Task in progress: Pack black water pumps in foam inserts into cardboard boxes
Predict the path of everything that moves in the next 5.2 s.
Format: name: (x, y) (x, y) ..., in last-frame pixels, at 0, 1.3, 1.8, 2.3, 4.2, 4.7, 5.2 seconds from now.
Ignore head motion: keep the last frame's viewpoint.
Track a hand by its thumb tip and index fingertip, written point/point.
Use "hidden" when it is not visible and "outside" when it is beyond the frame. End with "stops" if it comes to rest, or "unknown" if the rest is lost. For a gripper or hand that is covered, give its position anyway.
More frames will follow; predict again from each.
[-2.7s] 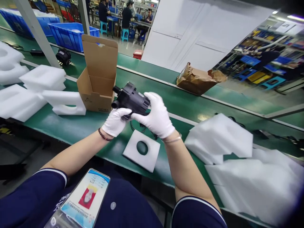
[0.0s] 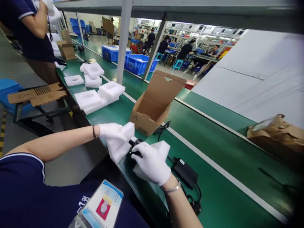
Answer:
black water pump with cord and adapter: (136, 147) (149, 155) (148, 153) (147, 151) (140, 157) (150, 138) (155, 111)
white foam insert with round hole: (159, 154) (161, 159) hidden hidden (155, 164) (172, 144) (167, 111)
white foam insert with slot: (121, 143) (140, 135) (135, 141) (130, 146) (130, 146) (134, 130) (146, 104)
left hand: (126, 140)/(124, 137) (154, 160)/(154, 144) unknown
right hand: (134, 155)/(133, 154) (181, 205)/(183, 191) (197, 171)/(197, 161) (132, 161)/(141, 154) (170, 149)/(169, 145) (164, 145)/(162, 133) (174, 107)/(172, 109)

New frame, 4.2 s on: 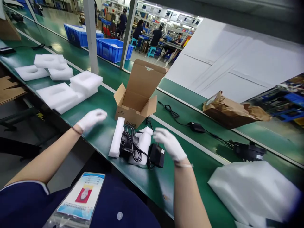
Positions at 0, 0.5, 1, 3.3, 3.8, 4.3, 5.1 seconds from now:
black water pump with cord and adapter: (128, 144) (134, 125) (137, 98) (142, 118) (145, 121) (147, 124) (142, 120)
white foam insert with round hole: (142, 147) (154, 127) (147, 97) hidden hidden hidden hidden
white foam insert with slot: (117, 137) (118, 121) (127, 92) (132, 113) (131, 112) (130, 112) (131, 122)
left hand: (111, 116)/(109, 115) (121, 128)/(127, 121) (126, 93)/(128, 88) (148, 137)/(145, 122) unknown
right hand: (153, 131)/(152, 128) (147, 129)/(144, 119) (153, 92)/(151, 94) (137, 113)/(135, 113) (137, 114)/(134, 112) (137, 116)/(137, 115) (152, 120)/(149, 122)

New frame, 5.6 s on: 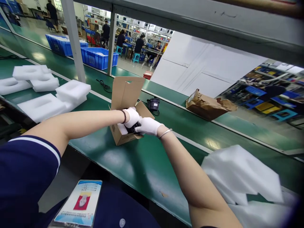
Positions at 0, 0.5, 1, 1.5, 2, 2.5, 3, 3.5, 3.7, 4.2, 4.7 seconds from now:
black water pump with cord and adapter: (133, 127) (132, 121) (131, 121) (131, 120) (131, 120) (130, 119) (128, 113) (124, 106) (126, 109) (126, 120) hidden
white foam insert with round hole: hidden (140, 118) (137, 116) (138, 116) (137, 114) (135, 112) (128, 104) (130, 105) (134, 109) hidden hidden
white foam insert with slot: (123, 129) (123, 126) (122, 125) (121, 125) (122, 125) (123, 125) (123, 119) hidden hidden hidden hidden
brown cardboard box: (127, 125) (127, 125) (127, 125) (127, 125) (127, 125) (127, 125) (127, 125) (126, 111) (128, 114) (126, 117) (126, 119)
left hand: (129, 128)/(135, 124) (125, 118)/(136, 110) (130, 113)/(130, 114) (128, 113)/(132, 112) unknown
right hand: (134, 131)/(135, 127) (138, 134)/(135, 114) (138, 128)/(134, 112) (139, 131)/(141, 128) (139, 122)/(132, 115) (138, 125)/(137, 121) (132, 119)/(124, 99) (128, 121)/(126, 111) (136, 118)/(134, 116) (134, 105)/(132, 106) (133, 123)/(133, 115)

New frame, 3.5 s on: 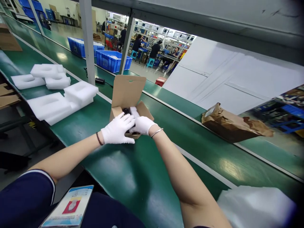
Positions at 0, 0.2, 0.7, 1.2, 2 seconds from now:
black water pump with cord and adapter: (127, 115) (129, 119) (127, 131) hidden hidden
white foam insert with round hole: (135, 113) (138, 119) hidden hidden hidden
brown cardboard box: (128, 120) (130, 124) (128, 127) (126, 130) (125, 131)
left hand: (133, 144)/(134, 124) (125, 141)/(135, 130) (124, 130)/(121, 114) (121, 130)/(117, 119) (122, 141)/(117, 131)
right hand: (130, 131)/(129, 119) (139, 129)/(138, 126) (139, 114)/(137, 114) (135, 135)/(136, 126) (124, 138)/(124, 141)

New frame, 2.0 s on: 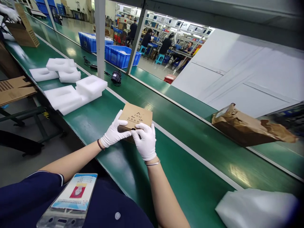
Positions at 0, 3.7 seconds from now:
brown cardboard box: (135, 124) (171, 99)
left hand: (130, 134)/(126, 124) (134, 202)/(159, 184)
right hand: (132, 131)/(132, 134) outside/(164, 216)

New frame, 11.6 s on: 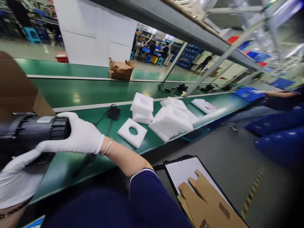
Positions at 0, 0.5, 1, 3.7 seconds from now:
white foam insert with round hole: (133, 132) (130, 132) (41, 162) (20, 151)
black water pump with cord and adapter: (33, 133) (9, 152) outside (24, 170)
right hand: (33, 150)/(41, 131) (125, 134)/(130, 132) (50, 149)/(52, 151) (25, 171)/(31, 167)

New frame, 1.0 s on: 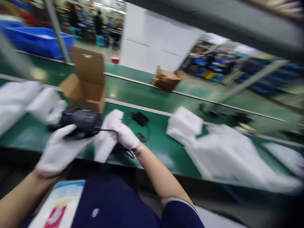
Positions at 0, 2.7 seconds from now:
white foam insert with round hole: (108, 135) (95, 121)
black water pump with cord and adapter: (81, 124) (87, 134)
right hand: (105, 127)/(104, 129) (86, 135)/(90, 134)

